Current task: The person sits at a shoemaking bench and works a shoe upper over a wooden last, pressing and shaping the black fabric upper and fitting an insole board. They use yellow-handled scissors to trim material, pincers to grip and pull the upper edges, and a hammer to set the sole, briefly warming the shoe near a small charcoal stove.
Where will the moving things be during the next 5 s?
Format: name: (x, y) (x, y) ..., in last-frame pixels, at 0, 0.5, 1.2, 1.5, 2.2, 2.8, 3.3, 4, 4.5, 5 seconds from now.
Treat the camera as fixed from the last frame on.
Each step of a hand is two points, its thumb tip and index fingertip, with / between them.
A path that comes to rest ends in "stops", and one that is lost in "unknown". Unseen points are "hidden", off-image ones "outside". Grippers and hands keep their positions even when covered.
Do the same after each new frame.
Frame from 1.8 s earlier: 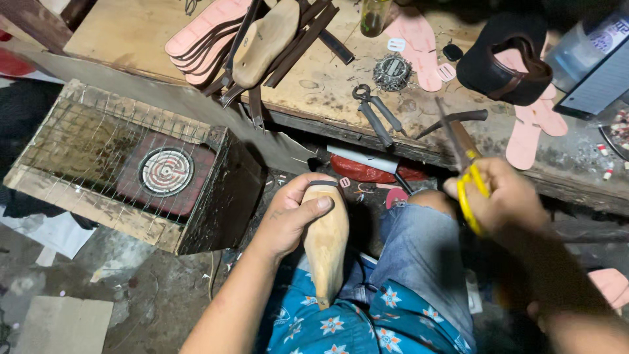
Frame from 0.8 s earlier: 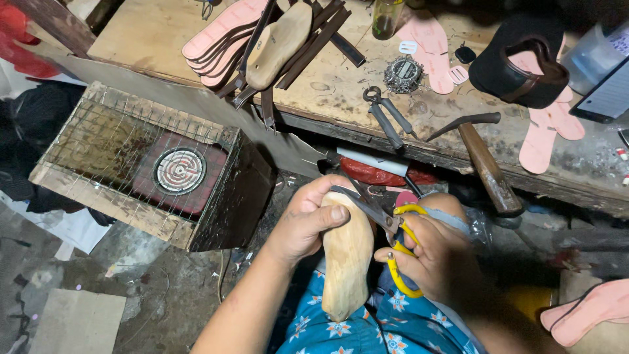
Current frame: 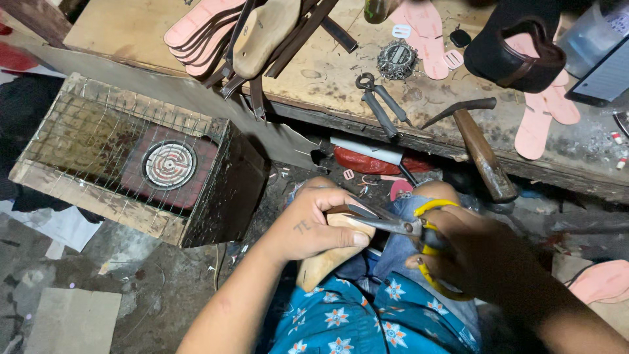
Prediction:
yellow-handled scissors: (413, 229) (402, 224) (411, 223) (444, 222) (472, 246) (505, 246) (617, 140) outside outside outside
wooden shoe last with pink insole: (332, 250) (332, 250) (341, 254) (357, 255) (366, 273) (370, 270) (381, 240) (388, 226) (376, 230) (376, 230)
black shoe upper with brown trim: (514, 45) (514, 45) (514, 45) (514, 45) (514, 45) (514, 45) (514, 45) (514, 45) (601, 22) outside
left hand: (362, 243)/(366, 215) (356, 240)/(360, 215) (375, 244)/(385, 220) (395, 246)/(399, 219) (417, 267)/(418, 222) (428, 260)/(426, 216) (446, 229)/(440, 208) (429, 228)/(427, 202) unknown
right hand: (418, 262)/(427, 235) (401, 261)/(421, 231) (414, 255)/(435, 235) (443, 261)/(461, 229) (478, 269)/(482, 238) (496, 254)/(510, 231) (601, 158)/outside (592, 122)/(608, 98) (536, 89)/(554, 73) (552, 104)/(574, 99)

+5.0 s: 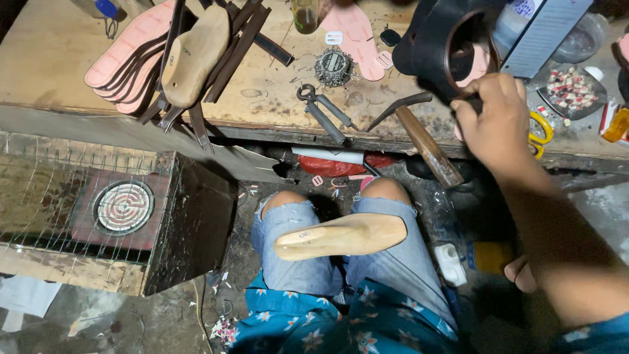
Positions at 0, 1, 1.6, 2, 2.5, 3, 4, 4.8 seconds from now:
black shoe upper with brown trim: (448, 47) outside (19, 271) (25, 266) (37, 260) (19, 243) (32, 262) (56, 228)
left hand: outside outside (1, 313)/outside (6, 301)/(3, 301) (16, 296)/(11, 301) outside/(8, 262) (17, 291)/(20, 294) (20, 256)/(24, 252)
right hand: (455, 105)/(471, 98) (305, 319)/(307, 306) (295, 311)/(297, 302) (288, 306)/(290, 297) (280, 306)/(282, 298) (283, 289)/(285, 284) (270, 295)/(271, 289) (271, 286)/(274, 281)

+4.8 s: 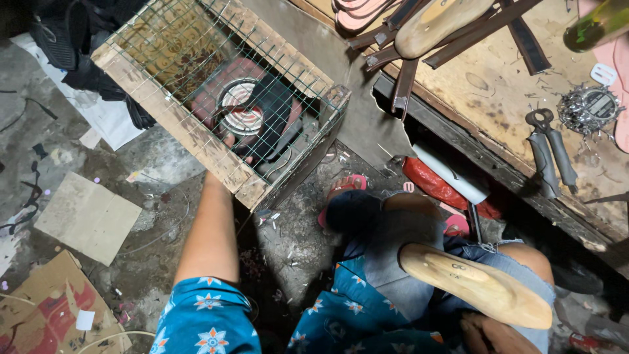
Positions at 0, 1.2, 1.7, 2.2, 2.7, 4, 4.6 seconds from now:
wooden shoe last with pink insole: (476, 284) (476, 284) (476, 284) (476, 284) (491, 298) (523, 309) (520, 307)
black shoe upper with brown trim: (258, 113) outside outside outside outside outside outside
left hand: (231, 127)/(228, 123) outside outside/(586, 341) (548, 323)/(526, 322) (575, 342)/(550, 320) (611, 334)/(601, 332) (592, 325)/(588, 327)
right hand: (464, 322)/(470, 319) outside outside outside outside outside outside

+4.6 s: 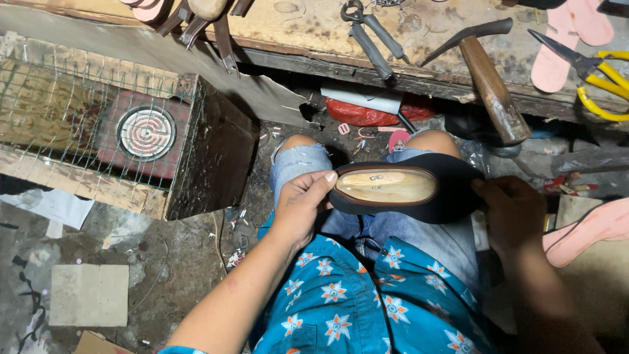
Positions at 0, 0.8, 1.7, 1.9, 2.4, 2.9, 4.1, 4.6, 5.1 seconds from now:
wooden shoe last with pink insole: (399, 188) (416, 295) (306, 193) (298, 185) (282, 181) (286, 189) (326, 247) (324, 267) (306, 258)
black shoe upper with brown trim: (407, 189) (427, 277) (301, 199) (296, 194) (279, 205) (283, 209) (330, 251) (319, 269) (299, 259)
left hand: (330, 176)/(340, 179) (398, 316)/(405, 234) (266, 116)/(280, 121) (260, 131)/(274, 134) (252, 140)/(267, 146) (248, 144)/(264, 145) (336, 284)/(280, 230) (328, 276)/(317, 230) (301, 262)/(314, 218)
right hand: (479, 183)/(481, 189) (496, 149)/(499, 144) (364, 202)/(354, 182) (334, 277)/(326, 253) (327, 243)/(316, 243) (330, 241)/(323, 244) (351, 234)/(349, 183) (348, 202)/(342, 202) (337, 196)/(327, 189)

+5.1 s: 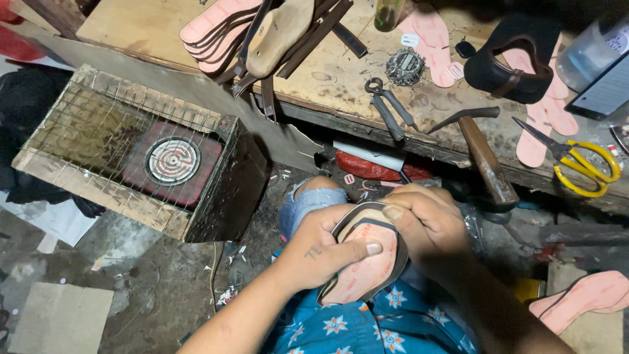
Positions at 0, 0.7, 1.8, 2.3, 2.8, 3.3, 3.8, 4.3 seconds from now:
wooden shoe last with pink insole: (363, 256) (320, 193) (360, 211) (385, 224) (384, 227) (380, 226) (340, 186) (311, 169)
black shoe upper with brown trim: (366, 250) (318, 189) (371, 215) (396, 237) (396, 239) (391, 238) (349, 179) (311, 152)
grey-handled pincers: (388, 105) (388, 104) (402, 262) (442, 280) (444, 282) (442, 282) (365, 197) (332, 165)
left hand: (371, 249)/(377, 224) (319, 183)/(314, 151) (381, 226)/(385, 196) (423, 268)/(443, 242) (429, 272)/(449, 248) (426, 271)/(445, 247) (345, 193)/(349, 156) (295, 133)/(302, 119)
right hand: (395, 210)/(387, 205) (385, 138)/(400, 122) (426, 301)/(408, 277) (465, 323)/(463, 277) (475, 332)/(475, 297) (469, 328)/(476, 300) (366, 215)/(380, 198) (320, 168)/(335, 155)

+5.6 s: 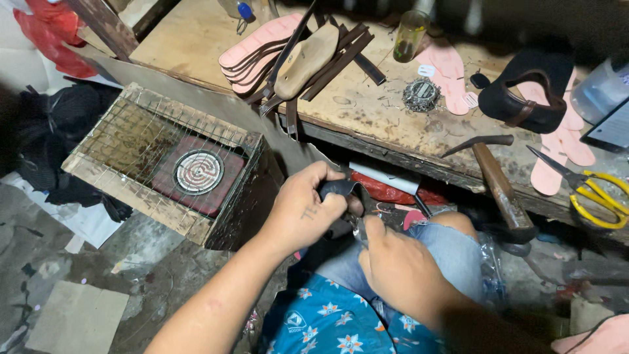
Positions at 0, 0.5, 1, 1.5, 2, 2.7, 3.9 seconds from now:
wooden shoe last with pink insole: (340, 202) (348, 178) (341, 160) (391, 190) (431, 227) (432, 227) (344, 191)
black shoe upper with brown trim: (340, 195) (346, 178) (340, 158) (395, 186) (436, 228) (435, 228) (342, 186)
grey-handled pincers: (359, 226) (420, 232) (390, 125) (399, 130) stops
wooden-handled cobbler's hammer: (498, 181) (498, 181) (498, 181) (508, 168) (529, 269) (488, 265) (500, 158)
left hand: (338, 200)/(341, 188) (334, 166)/(337, 150) (326, 152)/(328, 130) (398, 186)/(402, 166) (461, 218)/(454, 219) (466, 219)/(460, 219) (342, 171)/(343, 158)
right hand: (369, 252)/(375, 233) (416, 234)/(419, 203) (386, 130)/(398, 102) (497, 179)/(520, 170) (524, 256)/(518, 259) (513, 257)/(522, 263) (479, 164)/(491, 143)

